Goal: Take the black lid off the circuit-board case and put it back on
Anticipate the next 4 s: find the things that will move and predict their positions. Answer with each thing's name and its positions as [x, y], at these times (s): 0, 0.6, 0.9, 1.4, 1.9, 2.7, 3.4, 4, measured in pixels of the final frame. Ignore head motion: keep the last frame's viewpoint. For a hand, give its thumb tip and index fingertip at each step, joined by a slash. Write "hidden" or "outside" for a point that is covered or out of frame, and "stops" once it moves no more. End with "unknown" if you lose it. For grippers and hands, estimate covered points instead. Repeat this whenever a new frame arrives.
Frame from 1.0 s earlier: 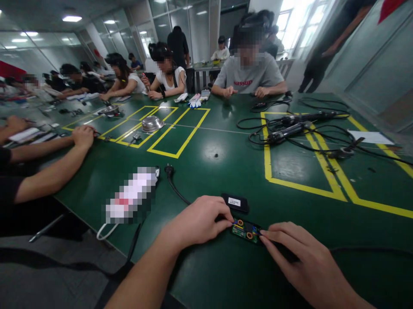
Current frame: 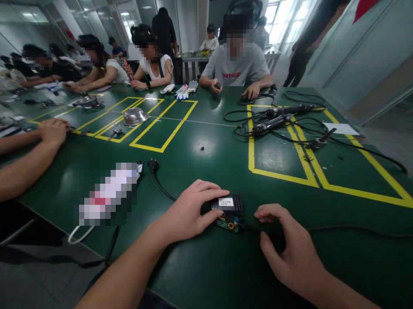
black case lid with white label: [226, 203] [227, 217] [226, 216] [220, 196] [221, 196] [221, 196] [216, 192] [227, 216]
left hand: [221, 210]/[230, 195] [220, 226]/[232, 214] [219, 226]/[230, 210] [212, 200]/[213, 201] [212, 216]/[210, 216] [212, 214]/[213, 215] [213, 198]/[219, 190] [221, 225]/[231, 210]
right hand: [263, 227]/[255, 217] [239, 224]/[234, 216] [238, 223]/[234, 216] [243, 220]/[239, 225] [244, 221]/[240, 225] [246, 221]/[242, 227] [251, 224]/[245, 218] [241, 224]/[236, 213]

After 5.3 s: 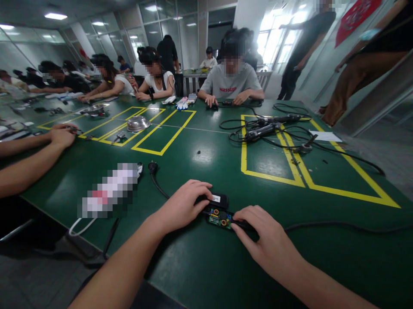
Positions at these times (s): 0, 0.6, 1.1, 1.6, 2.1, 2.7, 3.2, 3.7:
black case lid with white label: [216, 200] [218, 199] [218, 199] [218, 199] [218, 199] [221, 212] [222, 217] [221, 209]
left hand: [208, 201]/[212, 204] [207, 215]/[209, 215] [206, 215]/[206, 216] [202, 212]/[205, 216] [205, 204]/[211, 207] [214, 216]/[220, 203] [213, 225]/[221, 212] [214, 216]/[218, 203]
right hand: [236, 221]/[233, 226] [237, 218]/[235, 225] [239, 220]/[235, 223] [241, 220]/[236, 226] [241, 218]/[237, 226] [247, 232]/[237, 207] [232, 224]/[229, 215] [233, 224]/[232, 208]

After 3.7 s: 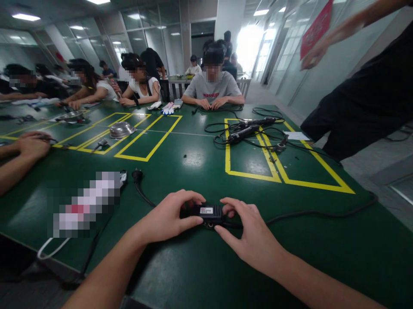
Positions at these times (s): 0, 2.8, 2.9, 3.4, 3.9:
black case lid with white label: [207, 211] [206, 202] [207, 207] [208, 219] [207, 214]
left hand: [200, 219]/[204, 206] [199, 209]/[206, 196] [201, 214]/[209, 201] [203, 229]/[212, 217] [201, 222]/[206, 208]
right hand: [220, 225]/[218, 209] [243, 262]/[240, 263] [247, 235]/[236, 245] [226, 224]/[216, 216] [220, 228]/[216, 205]

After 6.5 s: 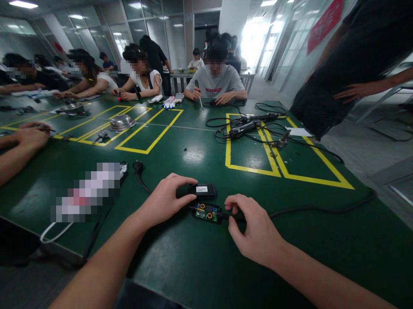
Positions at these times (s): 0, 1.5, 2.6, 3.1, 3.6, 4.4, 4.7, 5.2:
black case lid with white label: [203, 191] [200, 190] [200, 190] [200, 190] [207, 210] [204, 198] [200, 192] [200, 191]
left hand: [193, 197]/[198, 185] [192, 194]/[192, 194] [193, 207]/[191, 212] [193, 195]/[201, 183] [199, 218]/[208, 205] [199, 203]/[201, 196] [193, 196]/[193, 194] [193, 212]/[192, 210]
right hand: [233, 217]/[225, 210] [224, 216]/[221, 218] [224, 212]/[222, 221] [227, 211]/[222, 212] [219, 221]/[215, 202] [217, 221]/[214, 197] [220, 215]/[218, 218] [220, 216]/[217, 218]

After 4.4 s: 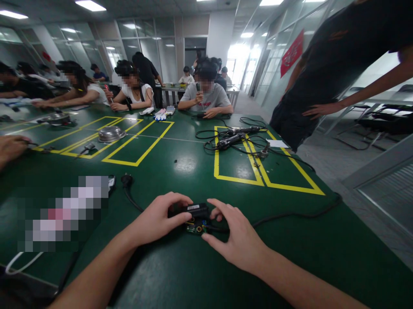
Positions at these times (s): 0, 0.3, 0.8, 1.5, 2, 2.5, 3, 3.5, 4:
left hand: [189, 216]/[191, 208] [183, 208]/[184, 206] [183, 225]/[182, 224] [184, 223]/[182, 224] [181, 219]/[180, 225] [181, 219]/[181, 225] [182, 218]/[182, 225] [184, 204]/[189, 198] [185, 209]/[190, 199]
right hand: [208, 233]/[204, 208] [210, 227]/[208, 230] [210, 228]/[208, 231] [210, 226]/[207, 228] [211, 224]/[209, 230] [209, 225]/[209, 230] [211, 224]/[209, 231] [212, 223]/[210, 228] [218, 225]/[212, 216]

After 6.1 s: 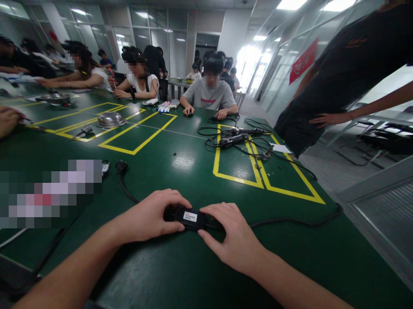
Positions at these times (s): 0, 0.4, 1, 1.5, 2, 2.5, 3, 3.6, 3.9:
black case lid with white label: [191, 218] [191, 218] [191, 219] [191, 219] [190, 218] [190, 219] [190, 217] [187, 199] [186, 199]
left hand: [183, 228]/[190, 212] [184, 227]/[190, 212] [182, 229]/[191, 215] [182, 229]/[190, 214] [182, 229]/[191, 215] [183, 229]/[190, 215] [186, 227]/[190, 212] [178, 203]/[182, 197] [178, 215]/[175, 217]
right hand: [203, 230]/[199, 216] [204, 230]/[199, 215] [204, 231]/[200, 217] [203, 231]/[199, 216] [203, 231]/[199, 216] [202, 231]/[199, 216] [203, 230]/[199, 215] [205, 226]/[202, 221] [205, 224]/[203, 226]

